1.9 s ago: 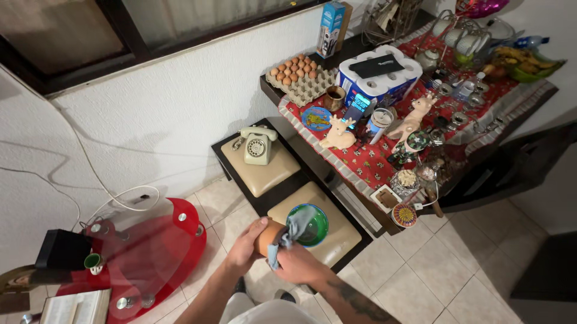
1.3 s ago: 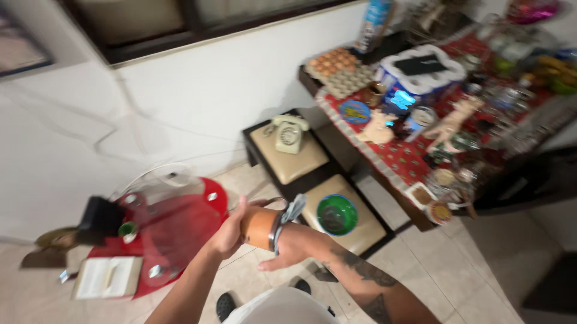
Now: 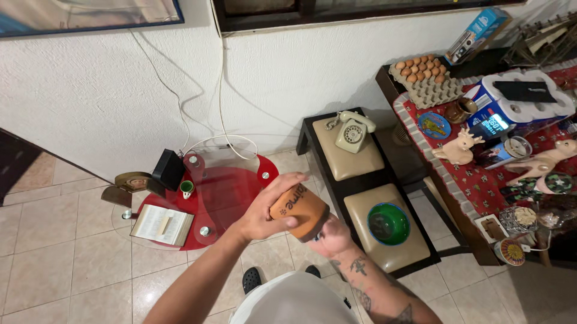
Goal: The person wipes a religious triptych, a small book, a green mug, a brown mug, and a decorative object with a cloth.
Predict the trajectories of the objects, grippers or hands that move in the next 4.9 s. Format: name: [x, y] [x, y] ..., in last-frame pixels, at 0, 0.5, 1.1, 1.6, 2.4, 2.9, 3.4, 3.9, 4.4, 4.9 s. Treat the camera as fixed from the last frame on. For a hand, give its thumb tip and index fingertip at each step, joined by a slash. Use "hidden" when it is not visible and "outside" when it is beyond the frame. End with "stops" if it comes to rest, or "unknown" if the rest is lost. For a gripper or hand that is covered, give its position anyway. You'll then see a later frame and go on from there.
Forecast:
brown clay mug: [300, 212] [311, 207] [302, 197] [301, 176] [319, 225] [306, 201] [283, 224] [251, 225] [215, 234] [194, 243]
light blue cloth: [319, 236] [331, 225] [314, 202] [292, 189] [347, 191] [335, 186] [289, 214] [313, 242] [287, 273] [263, 278]
left hand: [297, 220]/[301, 179] [306, 184]/[307, 182] [290, 226]/[290, 216] [289, 205]/[291, 193] [289, 196]/[284, 205] [299, 218]/[271, 178] [268, 228]/[274, 179] [289, 264]/[264, 233] [257, 291]/[243, 252] [231, 290]/[218, 260]
right hand: [316, 218]/[295, 204] [294, 246]/[293, 213] [321, 226]/[303, 201] [296, 194]/[301, 178] [345, 209]/[309, 190] [344, 191]/[328, 177] [282, 222]/[279, 201] [304, 242]/[298, 234] [288, 274]/[271, 261] [264, 284]/[256, 283]

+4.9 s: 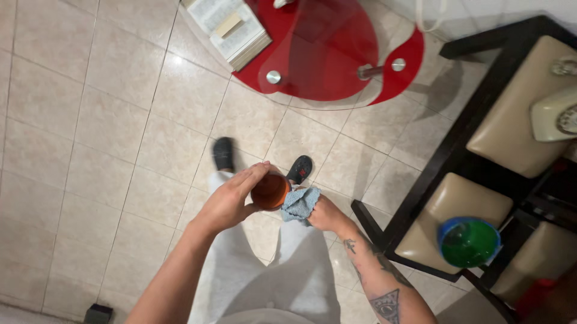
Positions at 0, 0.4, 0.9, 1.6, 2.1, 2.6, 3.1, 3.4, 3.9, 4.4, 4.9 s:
brown clay mug: [270, 191] [136, 87] [136, 17] outside outside outside hidden hidden hidden hidden hidden
light blue cloth: [299, 204] [237, 161] [207, 84] [233, 9] [231, 10] [189, 78] [137, 169] [147, 185] [274, 291] outside outside
left hand: [263, 210]/[271, 168] [195, 141]/[190, 108] [155, 64]/[147, 44] [181, 80]/[177, 68] [185, 79]/[181, 66] [157, 100]/[145, 80] [144, 172]/[151, 153] [140, 197]/[151, 186] [265, 271]/[282, 259] outside outside
right hand: [297, 211]/[288, 202] [230, 157]/[229, 156] [206, 80]/[203, 77] outside outside [191, 73]/[190, 70] [136, 181]/[145, 174] [155, 222]/[170, 211] outside outside outside

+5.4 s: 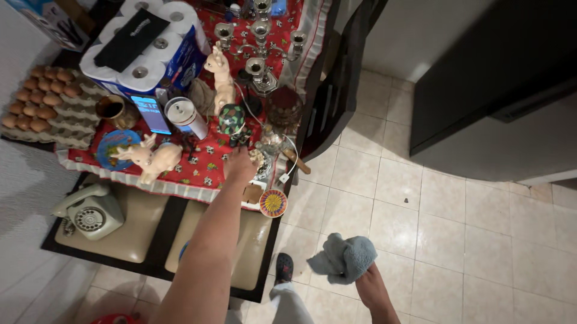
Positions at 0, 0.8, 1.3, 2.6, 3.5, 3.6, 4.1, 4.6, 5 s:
light blue cloth: [343, 257] [259, 248] outside outside outside outside outside outside outside
small cream carved figurine: [255, 158] [229, 302] outside outside outside outside outside outside outside
left hand: [259, 160]/[245, 145] [209, 307]/[201, 279] outside outside outside outside outside outside outside
right hand: [353, 258]/[348, 249] [262, 270]/[250, 243] outside outside outside outside outside outside outside

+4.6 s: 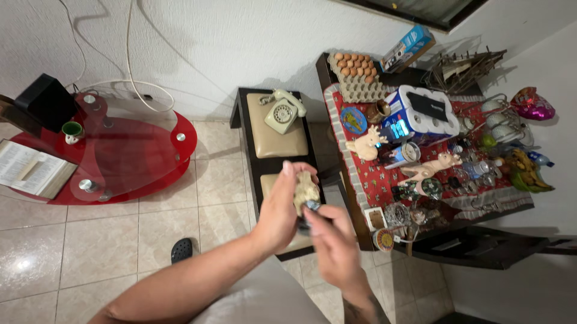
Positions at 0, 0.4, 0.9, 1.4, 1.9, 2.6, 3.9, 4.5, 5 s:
light blue cloth: [309, 214] [239, 219] [295, 194] [304, 187] [306, 190] [295, 202] [304, 216] [309, 209] [318, 205]
small cream carved figurine: [306, 192] [299, 182] [295, 178] [292, 174] [292, 174] [286, 161] [296, 176] [305, 187] [306, 191]
left hand: [287, 166]/[315, 174] [290, 164]/[302, 161] [276, 152]/[303, 159] [272, 147]/[301, 164] [272, 135]/[301, 160] [265, 126]/[292, 145] [280, 144]/[302, 160] [286, 160]/[315, 174] [285, 149]/[315, 178]
right hand: [315, 228]/[309, 210] [301, 210]/[305, 193] [307, 192]/[314, 166] [302, 200]/[313, 183] [318, 186]/[318, 174] [305, 193]/[311, 179] [324, 198]/[327, 188] [325, 183]/[324, 168] [336, 181]/[336, 170]

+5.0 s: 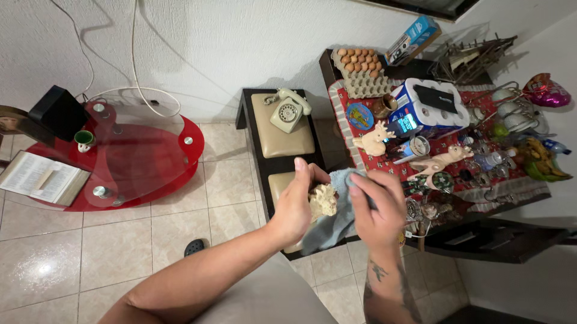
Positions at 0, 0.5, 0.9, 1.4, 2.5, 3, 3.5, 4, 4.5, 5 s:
light blue cloth: [335, 214] [333, 210] [334, 211] [341, 219] [302, 236] [301, 229] [311, 214] [319, 209] [313, 203] [320, 177]
small cream carved figurine: [323, 200] [321, 199] [321, 199] [320, 202] [304, 178] [306, 183] [305, 187] hidden hidden hidden
left hand: [299, 159]/[330, 186] [304, 158]/[332, 188] [307, 161]/[334, 192] [302, 157]/[331, 185] [283, 148]/[309, 165] [284, 148]/[312, 168] [308, 168]/[324, 155] [311, 162]/[343, 171] [299, 161]/[329, 155] [310, 164]/[328, 157]
right hand: [352, 189]/[353, 178] [348, 207]/[336, 198] [340, 217]/[329, 209] [359, 198]/[355, 187] [312, 217]/[307, 202] [308, 229]/[306, 213] [315, 215]/[322, 194] [316, 208]/[336, 188] [323, 191]/[321, 180] [330, 192]/[332, 158]

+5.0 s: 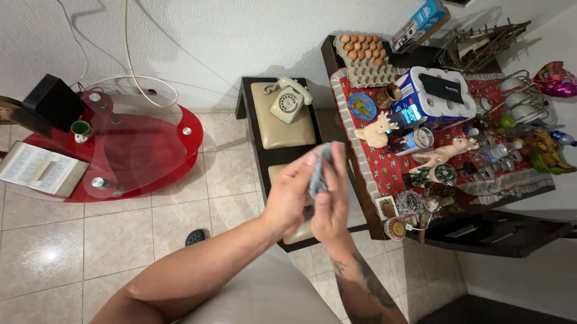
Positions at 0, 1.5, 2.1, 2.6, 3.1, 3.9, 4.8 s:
light blue cloth: [319, 173] [308, 211] [292, 220] [282, 220] [300, 187] [269, 206] [265, 172]
small cream carved figurine: hidden [306, 181] [291, 173] [282, 176] [269, 157] [266, 180] [254, 177]
left hand: [309, 159]/[328, 151] [299, 155]/[316, 153] [289, 156]/[300, 153] [289, 172]/[292, 141] [258, 149]/[278, 146] [289, 205]/[285, 160] [266, 188]/[260, 157]
right hand: [329, 188]/[332, 153] [321, 190]/[328, 179] [310, 188]/[305, 172] [302, 174]/[288, 168] [296, 181]/[310, 165] [282, 182]/[279, 155] [260, 182]/[267, 171]

